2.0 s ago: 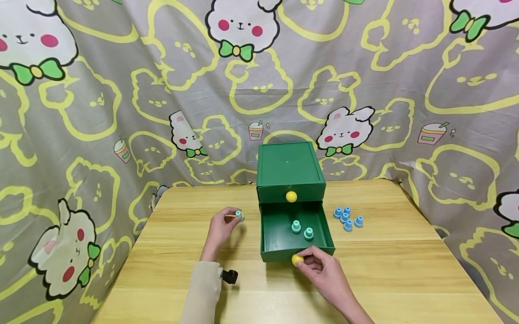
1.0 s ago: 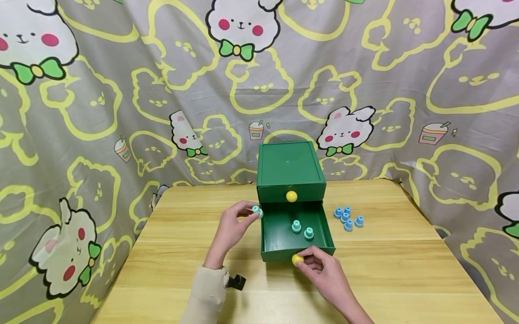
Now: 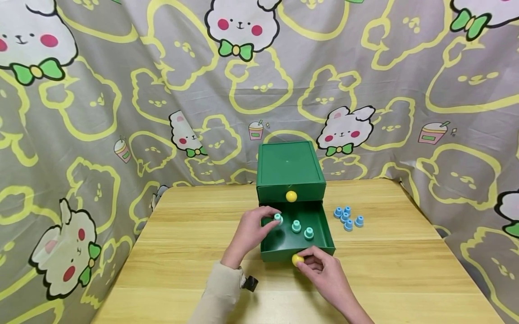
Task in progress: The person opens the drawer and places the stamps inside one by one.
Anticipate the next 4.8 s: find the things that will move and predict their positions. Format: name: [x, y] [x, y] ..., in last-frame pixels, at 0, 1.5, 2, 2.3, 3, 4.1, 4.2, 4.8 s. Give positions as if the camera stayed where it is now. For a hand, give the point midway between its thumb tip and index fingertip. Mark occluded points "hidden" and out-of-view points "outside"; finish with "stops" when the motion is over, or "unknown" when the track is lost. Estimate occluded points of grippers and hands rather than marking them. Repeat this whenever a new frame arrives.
mint green stamp: [278, 220] [284, 232] [283, 227] stops
green drawer with yellow knob: [296, 245] [296, 245] [296, 245] [296, 245] [296, 244] [293, 235] [293, 233] [292, 226]
left hand: [281, 219] [289, 234] [291, 230] [284, 201] [271, 184] [271, 185] unknown
right hand: [296, 263] [297, 263] [297, 263] [296, 263] [296, 263] [292, 251] [292, 249] [292, 239]

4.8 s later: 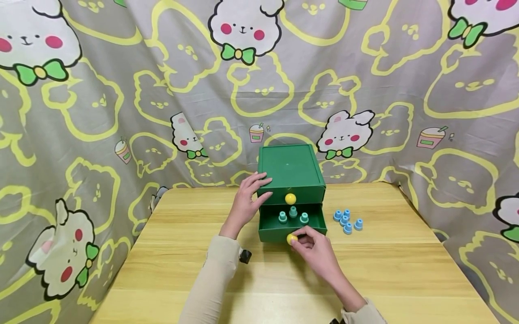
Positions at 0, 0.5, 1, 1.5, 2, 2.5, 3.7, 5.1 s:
green drawer with yellow knob: [292, 229] [292, 224] [291, 220] [290, 216] stops
right hand: [292, 242] [290, 234] [290, 228] [290, 220] [289, 216] [289, 216] [293, 228] [288, 234]

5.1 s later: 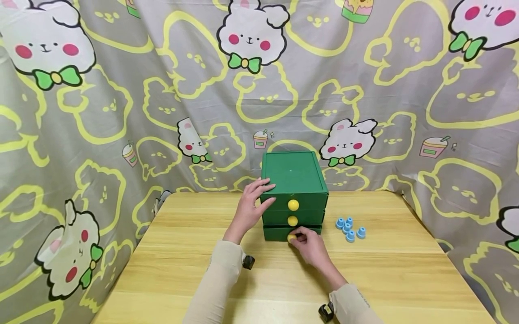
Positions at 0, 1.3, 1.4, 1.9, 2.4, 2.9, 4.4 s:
green drawer with yellow knob: [292, 233] [293, 241] [293, 242] [293, 243] [293, 245] [294, 247] [294, 250]
right hand: [291, 240] [291, 251] [291, 252] [292, 256] [292, 259] [292, 261] [292, 267]

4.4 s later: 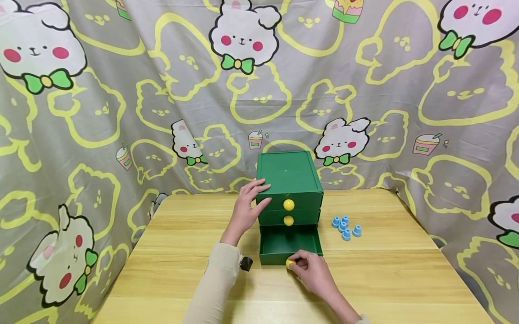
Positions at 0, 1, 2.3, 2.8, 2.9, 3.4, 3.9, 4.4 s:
right hand: [288, 266] [289, 273] [289, 275] [310, 249] [322, 235] [358, 219] [355, 232] [360, 227]

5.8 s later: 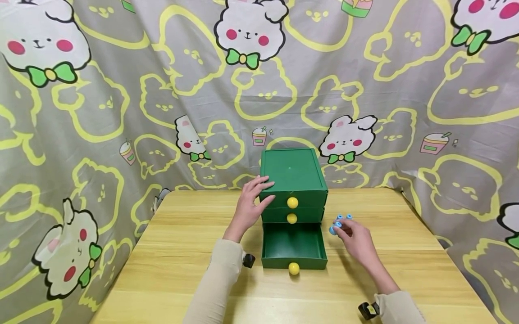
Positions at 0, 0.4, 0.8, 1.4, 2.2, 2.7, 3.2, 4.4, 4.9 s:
blue stamp: [335, 228] [322, 231] [311, 235] [298, 239] [291, 240] [284, 239] [279, 240] stops
right hand: [336, 226] [322, 231] [311, 235] [297, 241] [289, 242] [283, 240] [277, 241] [275, 239] [310, 225]

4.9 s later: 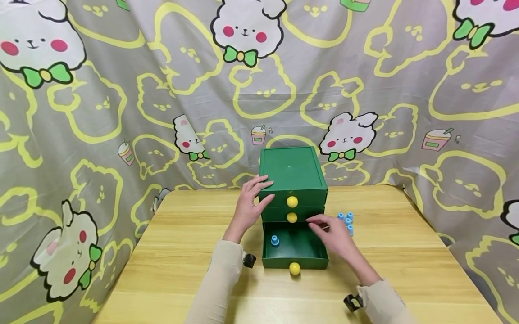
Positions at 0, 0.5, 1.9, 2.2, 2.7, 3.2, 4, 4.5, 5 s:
blue stamp: [350, 229] [350, 229] [341, 229] [334, 227] [322, 229] [309, 231] [294, 239] [290, 241] [290, 242]
right hand: [310, 224] [352, 226] [345, 226] [338, 225] [326, 226] [312, 229] [295, 238] [291, 240] [291, 241]

